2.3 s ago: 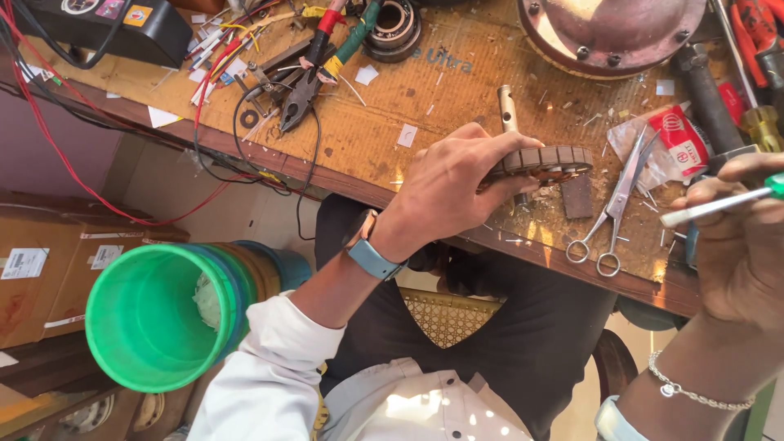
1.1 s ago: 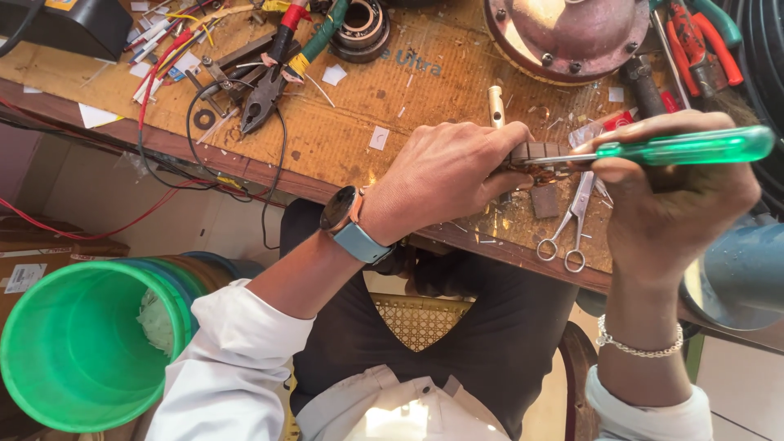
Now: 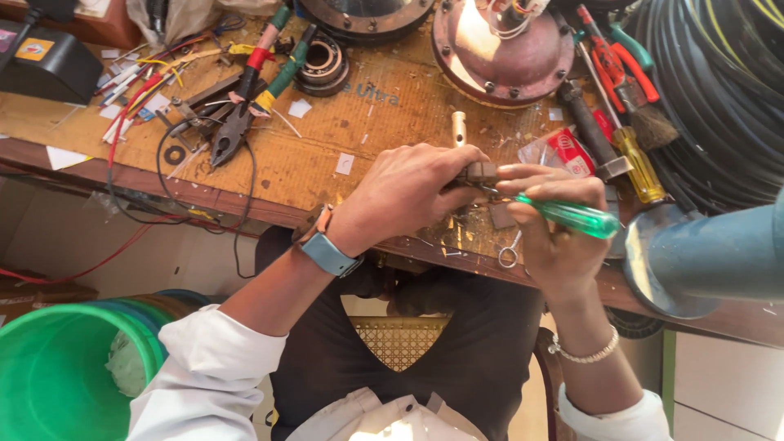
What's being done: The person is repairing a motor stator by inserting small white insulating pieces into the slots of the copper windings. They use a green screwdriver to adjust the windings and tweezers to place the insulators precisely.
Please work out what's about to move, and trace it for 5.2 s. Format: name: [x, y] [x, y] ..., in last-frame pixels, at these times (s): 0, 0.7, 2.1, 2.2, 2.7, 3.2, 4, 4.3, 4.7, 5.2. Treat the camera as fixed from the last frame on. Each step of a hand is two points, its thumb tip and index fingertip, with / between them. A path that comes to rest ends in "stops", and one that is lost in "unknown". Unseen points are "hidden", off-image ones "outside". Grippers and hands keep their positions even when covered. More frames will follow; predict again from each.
motor stator with copper windings and shaft: [472, 175] [457, 179] [473, 181] [469, 177] [470, 180] [473, 179] [478, 199] [483, 209] [477, 218] [469, 212]
green-handled screwdriver: [545, 209] [576, 194] [554, 255] [553, 259] [576, 216] [551, 238] [559, 163] [549, 169] stops
left hand: [480, 197]/[480, 163] [461, 194]/[471, 152] [458, 203]/[484, 163] [460, 200]/[480, 161] [453, 204]/[477, 166] [457, 201]/[480, 165] [452, 213]/[480, 188] [453, 220]/[485, 194] [446, 223]/[486, 201] [450, 216]/[482, 193]
right hand: [504, 200]/[536, 192] [547, 203]/[559, 181] [507, 216]/[536, 219] [508, 219]/[538, 221] [527, 195]/[549, 183] [495, 205]/[522, 199] [557, 153]/[581, 131] [502, 244]/[507, 189] [486, 240]/[483, 186] [473, 226]/[476, 187]

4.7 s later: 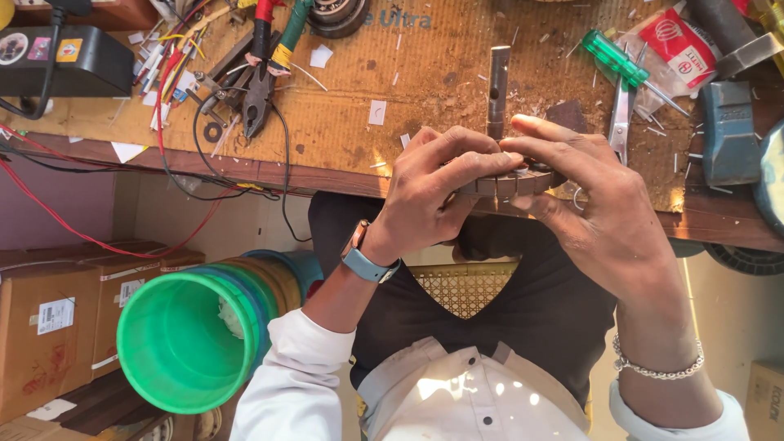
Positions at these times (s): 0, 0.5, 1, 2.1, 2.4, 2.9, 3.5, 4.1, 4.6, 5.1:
motor stator with copper windings and shaft: [505, 181] [490, 176] [483, 167] [528, 95] [488, 89] stops
steel scissors: [617, 137] [617, 137] [617, 137] [617, 137] [617, 137] [617, 137] [654, 215] [479, 288] [476, 293] [477, 299]
small white insulating paper piece: [321, 56] [321, 56] [321, 56] [321, 56] [353, 65] [368, 190] [398, 223] [449, 256] stops
left hand: [474, 186]/[515, 159] [477, 178]/[508, 149] [476, 179]/[489, 142] [360, 118]/[333, 75] [363, 104]/[348, 72] [372, 201]/[368, 191] [384, 226]/[386, 217] [433, 254]/[437, 247] [437, 256]/[439, 253] [435, 256]/[439, 256]
right hand: [524, 203]/[514, 137] [507, 188]/[505, 139] [501, 185]/[503, 110] [538, 102]/[574, 19] [603, 85]/[633, 28] [627, 208]/[647, 188] [647, 286]/[698, 224] [466, 373]/[460, 324] [468, 378]/[454, 329] [470, 373]/[463, 344]

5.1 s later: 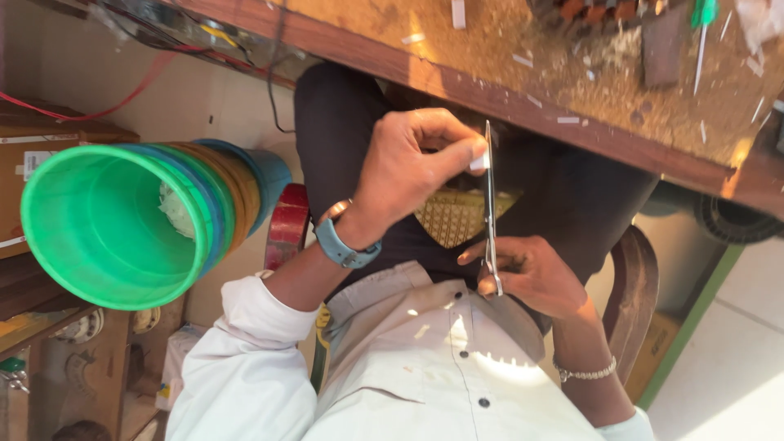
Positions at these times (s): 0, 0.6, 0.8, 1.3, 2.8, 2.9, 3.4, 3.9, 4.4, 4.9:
steel scissors: [490, 214] outside outside [763, 10] stops
small white insulating paper piece: [479, 160] [498, 183] [503, 193] [549, 156] [524, 144] [524, 141] [543, 133] [606, 129] [597, 202] [591, 216]
left hand: [479, 146]/[480, 149] [486, 178]/[493, 177] [490, 191]/[493, 182] [527, 160]/[530, 155] [513, 149]/[522, 135] [508, 144]/[518, 133] [526, 141]/[533, 118] [585, 133]/[595, 114] [556, 197]/[549, 188] [558, 208]/[555, 198]
right hand: [473, 291]/[464, 261] [765, 135]/outside outside [545, 165]/[553, 141] [512, 144]/[504, 126] [511, 139]/[503, 123] [535, 133]/[528, 126] [573, 126]/[589, 103] [564, 206]/[613, 199] [570, 215]/[586, 190]

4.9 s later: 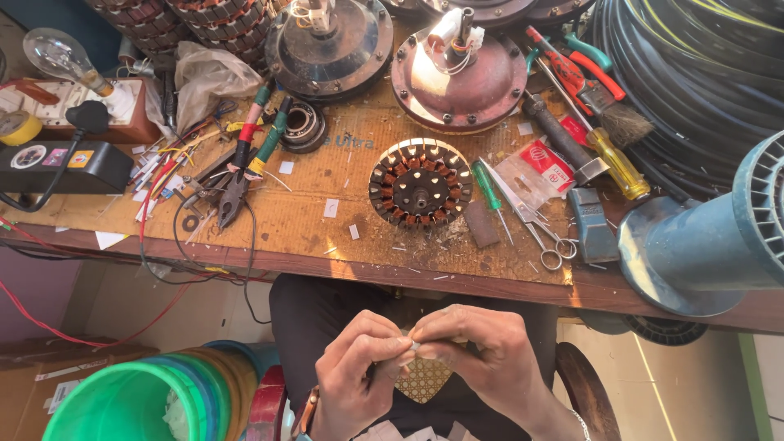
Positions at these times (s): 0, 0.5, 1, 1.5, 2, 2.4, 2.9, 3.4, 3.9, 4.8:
motor stator with copper windings and shaft: [420, 184] [420, 184] [420, 184] [420, 184] [420, 184] [419, 189] [424, 224] stops
small white insulating paper piece: [414, 347] [413, 323] [406, 330] [426, 370] [470, 347] [546, 282] [462, 257] [431, 248] [429, 252] [431, 233]
left hand: [411, 347]/[404, 341] [410, 330]/[404, 327] [414, 339]/[405, 324] [430, 381]/[418, 359] [447, 354]/[444, 301] [428, 192]/[411, 152] [424, 238]/[429, 204] [412, 242]/[417, 201] [414, 237]/[420, 211] [427, 234]/[427, 205]
right hand: [422, 351]/[423, 333] [416, 328]/[421, 316] [420, 337]/[424, 322] [438, 361]/[438, 359] [477, 336]/[477, 329] [552, 284]/[556, 278] [463, 245]/[471, 249] [437, 241]/[443, 243] [436, 241]/[444, 246] [446, 233]/[439, 225]

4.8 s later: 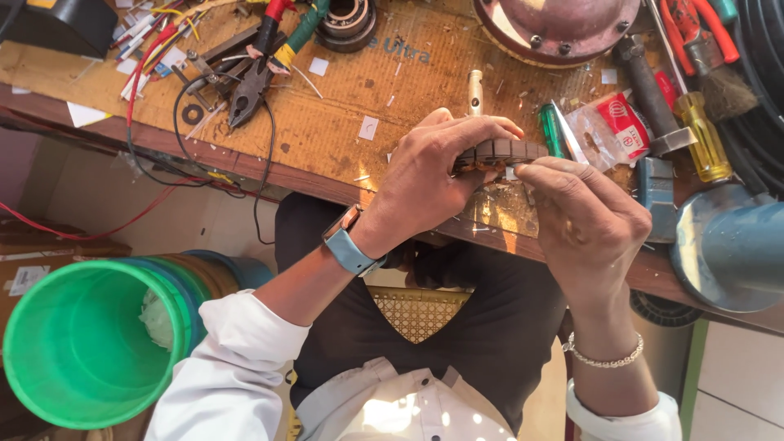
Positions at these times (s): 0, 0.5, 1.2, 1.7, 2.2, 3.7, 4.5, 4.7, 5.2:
motor stator with copper windings and shaft: [496, 153] [494, 153] [491, 163] [491, 159] [487, 155] [504, 160] [466, 197] [469, 212] [477, 211]
small white insulating paper piece: [511, 173] [504, 165] [503, 178] [501, 174] [498, 167] hidden [475, 211] [476, 229] [478, 227]
left hand: [498, 170]/[516, 135] [497, 172]/[513, 135] [489, 192]/[513, 142] [493, 188]/[510, 136] [492, 183]/[507, 132] [511, 184]/[512, 149] [473, 242]/[473, 146] [477, 239]/[471, 156] [476, 231]/[460, 185]
right hand: [528, 175]/[528, 165] [522, 171]/[522, 166] [519, 179]/[525, 174] [515, 189]/[513, 178] [512, 176]/[509, 168] [532, 179]/[521, 174] [482, 216]/[499, 170] [492, 239]/[492, 189] [477, 229]/[493, 187]

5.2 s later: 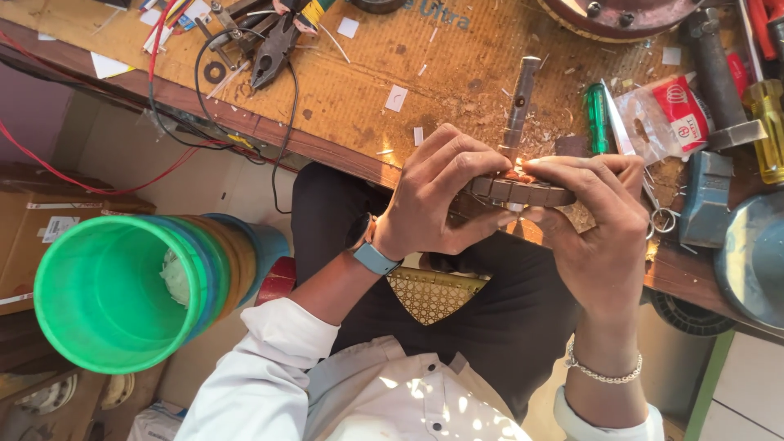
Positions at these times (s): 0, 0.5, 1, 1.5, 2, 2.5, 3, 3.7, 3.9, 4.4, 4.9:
motor stator with copper windings and shaft: [517, 191] [508, 195] [512, 201] [511, 199] [510, 195] [525, 172] [521, 157] [529, 155] [531, 157] [543, 153] [533, 158]
green-handled screwdriver: [598, 129] [598, 129] [598, 129] [598, 129] [598, 129] [607, 103] [738, 154] [645, 194] [622, 197] [641, 213] [623, 216]
left hand: [512, 212]/[501, 160] [512, 222]/[499, 173] [499, 230]/[499, 187] [503, 237]/[497, 200] [504, 227]/[498, 190] [516, 203]/[527, 168] [511, 174]/[515, 139] [521, 171]/[522, 134] [531, 172]/[528, 132] [546, 168]/[566, 129] [537, 177]/[558, 140]
right hand: [512, 211]/[536, 165] [512, 215]/[531, 168] [520, 210]/[534, 182] [528, 217]/[533, 195] [511, 209]/[534, 185] [590, 119]/[616, 90] [780, 148]/[764, 132] [607, 189]/[736, 179] [591, 185]/[701, 172] [610, 193]/[715, 185] [592, 202]/[688, 207]

